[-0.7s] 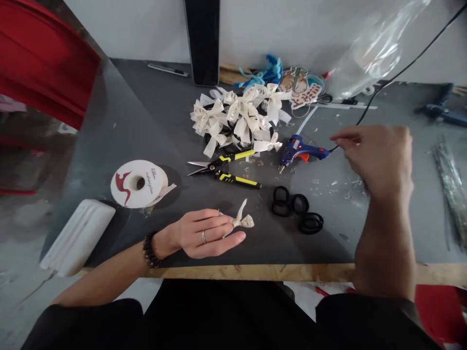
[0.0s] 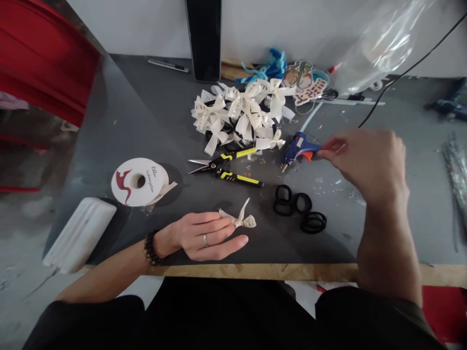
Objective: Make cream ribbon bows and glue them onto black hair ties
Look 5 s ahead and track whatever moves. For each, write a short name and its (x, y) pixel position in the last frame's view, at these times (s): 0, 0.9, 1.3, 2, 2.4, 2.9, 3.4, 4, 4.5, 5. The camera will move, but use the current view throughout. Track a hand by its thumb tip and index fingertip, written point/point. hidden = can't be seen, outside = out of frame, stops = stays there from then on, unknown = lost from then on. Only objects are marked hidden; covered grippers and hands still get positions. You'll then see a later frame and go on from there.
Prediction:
cream ribbon bow: (239, 220) (241, 225) (240, 227) (236, 228) (236, 229) (237, 230) (238, 229) (230, 221) (233, 226) (233, 220)
black hair tie: (283, 193) (239, 199) (228, 208) (233, 206) (237, 205) (237, 208) (234, 208) (234, 205) (232, 208) (232, 209)
left hand: (235, 235)/(238, 240) (224, 220)/(228, 228) (227, 217)/(227, 222) (225, 215)/(226, 220) (229, 217)/(225, 219) (230, 218)/(226, 219) (232, 219)/(227, 219) (233, 227)/(228, 194) (217, 233)/(223, 196) (225, 214)/(233, 205)
right hand: (322, 151)/(326, 147) (254, 207)/(235, 215) (247, 210)/(226, 215) (242, 216)/(235, 218) (246, 218)/(238, 217) (242, 223)/(238, 221) (245, 218)/(240, 221) (241, 215)/(237, 215) (249, 215)/(241, 217) (247, 213)/(242, 216)

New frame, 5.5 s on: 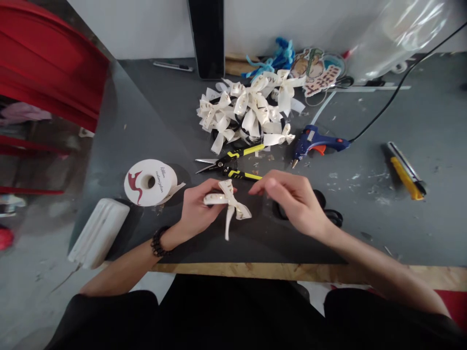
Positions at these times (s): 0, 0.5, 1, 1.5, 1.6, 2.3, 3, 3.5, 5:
cream ribbon bow: (231, 202) (241, 206) (237, 208) (243, 207) (243, 206) (244, 202) (295, 57) hidden hidden
white ribbon spool with red logo: (150, 182) (150, 182) (150, 182) (150, 182) (150, 182) (150, 182) (150, 182) (147, 181) (181, 199)
left hand: (232, 198)/(231, 191) (235, 200)/(237, 196) (235, 201)/(237, 198) (237, 202)/(237, 197) (237, 201)/(237, 197) (230, 202)/(231, 180) (232, 209)/(244, 196) (179, 209)/(179, 181) (169, 217)/(189, 196)
right hand: (265, 181)/(251, 193) (247, 204)/(247, 211) (241, 215)/(244, 214) (244, 212)/(248, 212) (244, 210)/(249, 211) (245, 202)/(251, 203) (290, 70)/(290, 74) (284, 161)/(270, 151) (292, 202)/(289, 206)

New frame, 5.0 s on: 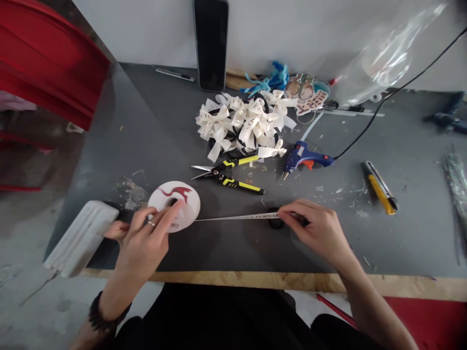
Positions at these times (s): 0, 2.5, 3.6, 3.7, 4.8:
white ribbon spool with red logo: (174, 205) (153, 197) (159, 206) (159, 206) (164, 213)
black and yellow snips: (223, 174) (223, 174) (224, 175) (226, 175) (229, 261)
printed cream ribbon strip: (248, 217) (264, 203) (258, 213) (260, 213) (262, 205)
left hand: (160, 223)/(182, 202) (192, 210)/(185, 220) (204, 216)/(196, 219) (204, 216)/(196, 219) (207, 212)/(199, 218)
right hand: (282, 212)/(279, 216) (338, 193)/(345, 186) (229, 185)/(234, 164) (228, 185)/(236, 166) (230, 283)/(221, 254)

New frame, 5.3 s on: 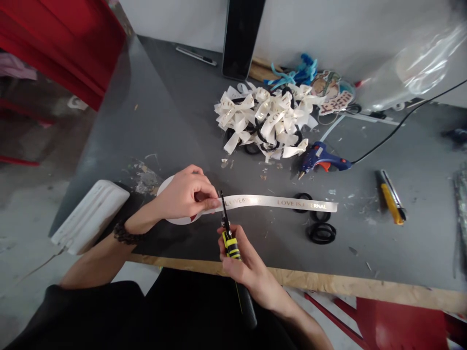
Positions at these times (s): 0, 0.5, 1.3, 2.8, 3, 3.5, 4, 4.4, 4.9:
left hand: (222, 203)/(214, 207) (221, 202)/(213, 208) (223, 204)/(211, 210) (222, 212)/(208, 216) (221, 212)/(209, 215) (221, 214)/(208, 218) (220, 218)/(210, 220) (219, 217)/(208, 220) (213, 208)/(205, 212)
right hand: (222, 257)/(222, 234) (227, 255)/(221, 236) (222, 258)/(219, 239) (220, 258)/(217, 243) (218, 257)/(217, 242) (220, 259)/(216, 243) (226, 262)/(216, 244) (222, 263)/(216, 245) (240, 260)/(209, 246)

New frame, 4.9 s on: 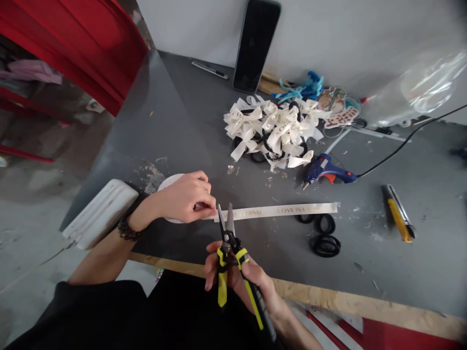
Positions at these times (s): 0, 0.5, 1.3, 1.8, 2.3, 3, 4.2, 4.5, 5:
white ribbon spool with red logo: (177, 197) (159, 178) (161, 173) stops
black and yellow snips: (231, 248) (283, 247) (284, 196) (249, 180) stops
printed cream ribbon strip: (279, 211) (279, 211) (265, 220) (261, 221) (263, 209) (256, 210) (251, 220) (260, 215) (268, 211)
left hand: (218, 212)/(209, 216) (197, 162)/(200, 153) (233, 224)/(242, 219) (237, 219)/(243, 216) (233, 194)/(246, 193) (242, 205)/(247, 203) (230, 226)/(225, 228) (226, 218)/(217, 223) (230, 215)/(222, 218)
right hand: (243, 266)/(212, 250) (284, 267)/(266, 231) (284, 206)/(284, 173) (249, 192)/(236, 166) (257, 213)/(255, 195) (262, 215)/(254, 209) (259, 227)/(259, 231) (272, 220)/(270, 225) (290, 218)/(288, 222)

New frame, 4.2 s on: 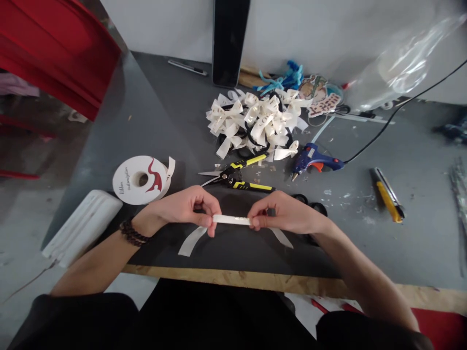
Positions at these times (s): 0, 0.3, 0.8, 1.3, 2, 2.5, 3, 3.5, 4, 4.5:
printed cream ribbon strip: (232, 220) (237, 215) (246, 209) (242, 200) (226, 195) (234, 199) (229, 216) (235, 219) stops
left hand: (216, 227)/(213, 231) (210, 220)/(205, 226) (215, 216)/(210, 220) (204, 198)/(202, 207) (175, 195)/(179, 202) (202, 201)/(195, 202) (226, 216)/(221, 216) (235, 224)/(227, 199) (237, 233)/(228, 215) (236, 228)/(229, 214)
right hand: (249, 225)/(249, 229) (260, 216)/(259, 221) (277, 213)/(277, 217) (279, 204)/(279, 209) (262, 201)/(265, 203) (260, 201)/(260, 202) (233, 215)/(231, 212) (231, 213)/(233, 212) (229, 220)/(235, 214) (228, 218)/(248, 200)

